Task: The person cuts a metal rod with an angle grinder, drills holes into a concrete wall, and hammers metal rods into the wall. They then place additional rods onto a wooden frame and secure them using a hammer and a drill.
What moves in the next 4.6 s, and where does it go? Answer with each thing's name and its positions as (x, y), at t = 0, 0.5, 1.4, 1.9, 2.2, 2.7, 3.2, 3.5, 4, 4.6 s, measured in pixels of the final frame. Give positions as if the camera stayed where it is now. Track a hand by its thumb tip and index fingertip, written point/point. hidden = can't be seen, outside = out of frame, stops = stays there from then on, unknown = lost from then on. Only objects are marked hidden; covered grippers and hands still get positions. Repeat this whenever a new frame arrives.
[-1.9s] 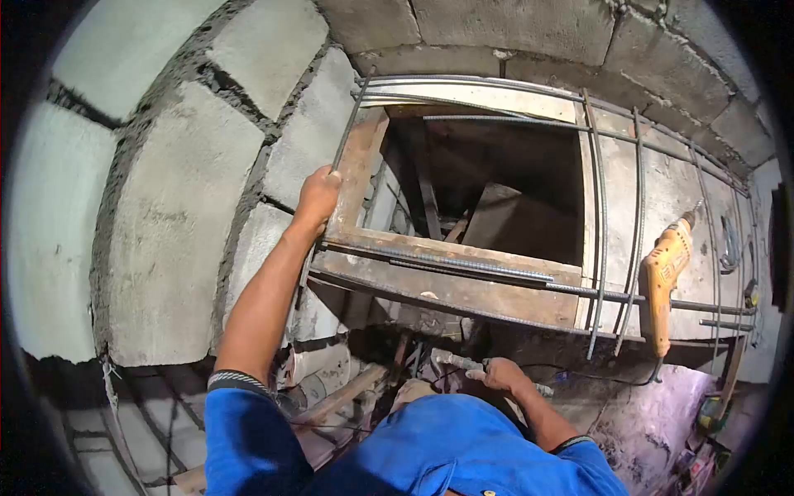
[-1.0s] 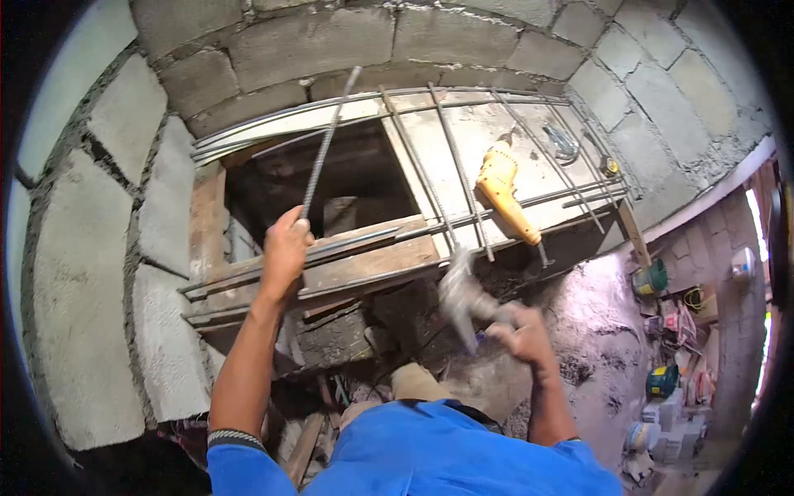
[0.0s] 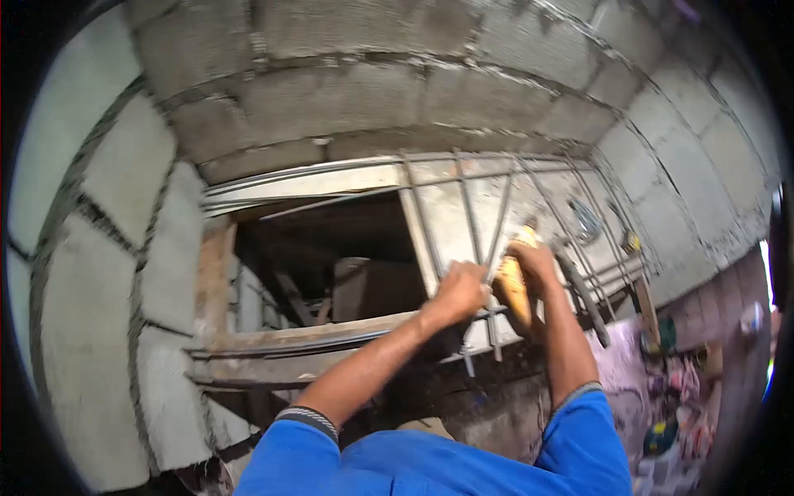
short steel rebar rod: (493, 249) (500, 218) stops
yellow electric drill: (516, 270) (388, 316) (205, 281) (211, 266) (210, 254) (214, 248) (209, 244) stops
left hand: (484, 289)/(481, 273) (412, 410)/(384, 371) (210, 283)/(211, 278) (215, 264)/(218, 260) (212, 252)/(217, 247) (214, 245)/(219, 244) (210, 243)/(214, 243) (214, 241)/(218, 241) stops
right hand: (513, 247)/(515, 249) (409, 271)/(391, 263) (184, 250)/(193, 259) (192, 241)/(204, 248) (191, 228)/(205, 238) (196, 224)/(206, 234) (195, 221)/(206, 230) stops

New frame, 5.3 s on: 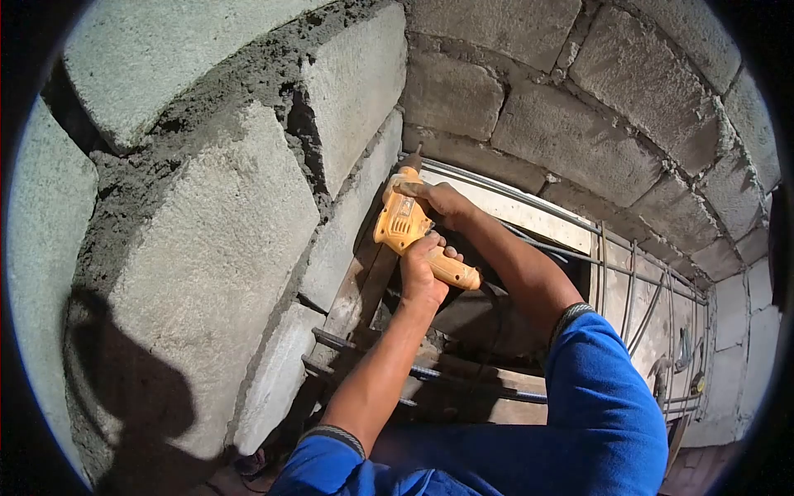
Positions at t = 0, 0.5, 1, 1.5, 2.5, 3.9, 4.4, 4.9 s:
short steel rebar rod: (644, 324) (644, 324) (644, 324) (644, 324) (644, 324) (632, 329) (415, 278) (376, 274)
yellow electric drill: (408, 223) (406, 222) (402, 223) (399, 221) (399, 279) (628, 380) stops
left hand: (436, 235)/(436, 232) (436, 235)/(434, 233) (432, 233)/(431, 233) (436, 230)/(433, 229) (439, 329)/(434, 306) (601, 370)/(596, 362) (367, 376)/(359, 362) (352, 336)/(344, 326)
right hand: (402, 187)/(404, 200) (403, 187)/(404, 199) (402, 185)/(402, 199) (403, 181)/(401, 195) (407, 256)/(413, 265) (653, 363)/(644, 363) (655, 361)/(651, 370) (653, 360)/(649, 368)

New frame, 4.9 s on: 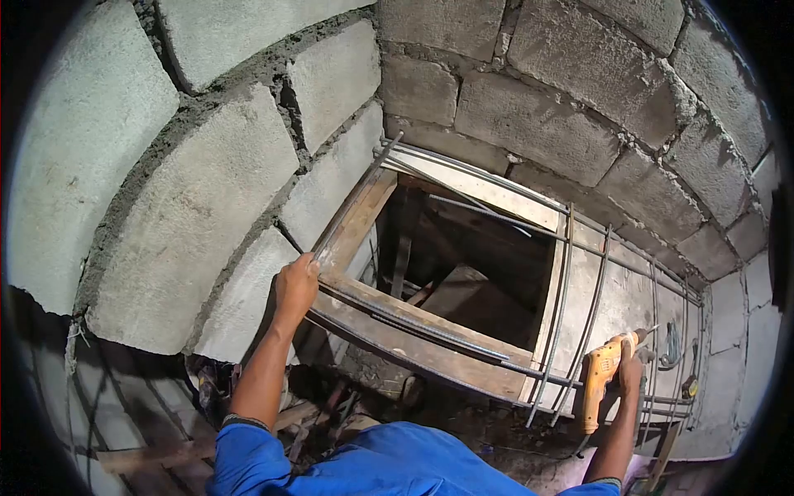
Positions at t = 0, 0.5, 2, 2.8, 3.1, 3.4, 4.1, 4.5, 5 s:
claw hammer: (644, 378) (644, 378) (431, 430) (301, 390) (295, 364) (309, 359) (303, 408) (299, 401) (308, 357)
left hand: (316, 265)/(312, 259) (323, 251)/(319, 245) (314, 250)/(317, 246) (318, 248)/(314, 244) (317, 250)/(315, 246) (317, 247)/(316, 242) (320, 243)/(318, 239) stops
right hand: (626, 341)/(625, 354) (627, 341)/(621, 354) (431, 443)/(444, 424) (295, 397)/(302, 384) (298, 380)/(307, 371) (300, 378)/(307, 369) (295, 409)/(297, 397) (292, 398)/(299, 390) (294, 384)/(304, 374)

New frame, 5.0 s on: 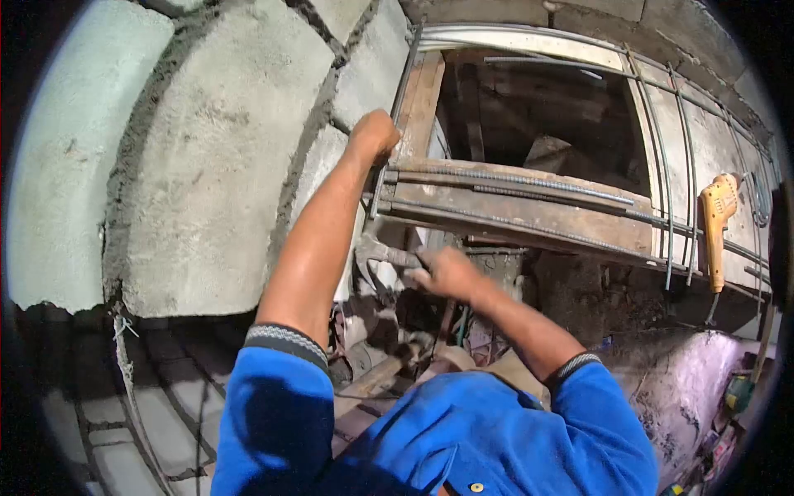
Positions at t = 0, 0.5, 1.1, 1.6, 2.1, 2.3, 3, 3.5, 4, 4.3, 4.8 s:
short steel rebar rod: (396, 110) (395, 114) (395, 113) (398, 111) (394, 104) (392, 97) (399, 101) (394, 100) (454, 119) (472, 110) (460, 85)
claw hammer: (413, 262) (400, 285) (435, 322) (491, 305) (515, 313) (529, 310) (541, 321) (552, 324) (557, 323) (563, 351) (755, 290)
left hand: (390, 133)/(385, 137) (394, 133)/(385, 141) (400, 130)/(389, 141) (404, 119)/(392, 114) (400, 112)/(390, 112) (398, 97)/(393, 103) (405, 109)/(401, 114) (400, 105)/(393, 111) (434, 203)/(425, 195) (436, 219)/(428, 203) (436, 181)/(431, 176)
right hand: (405, 300)/(414, 286) (402, 304)/(413, 291) (431, 333)/(438, 318) (491, 309)/(487, 304) (517, 317)/(517, 318) (530, 319)/(537, 320) (531, 324)/(534, 318) (542, 328)/(549, 324) (542, 329)/(551, 320) (554, 357)/(562, 343) (748, 300)/(748, 304)

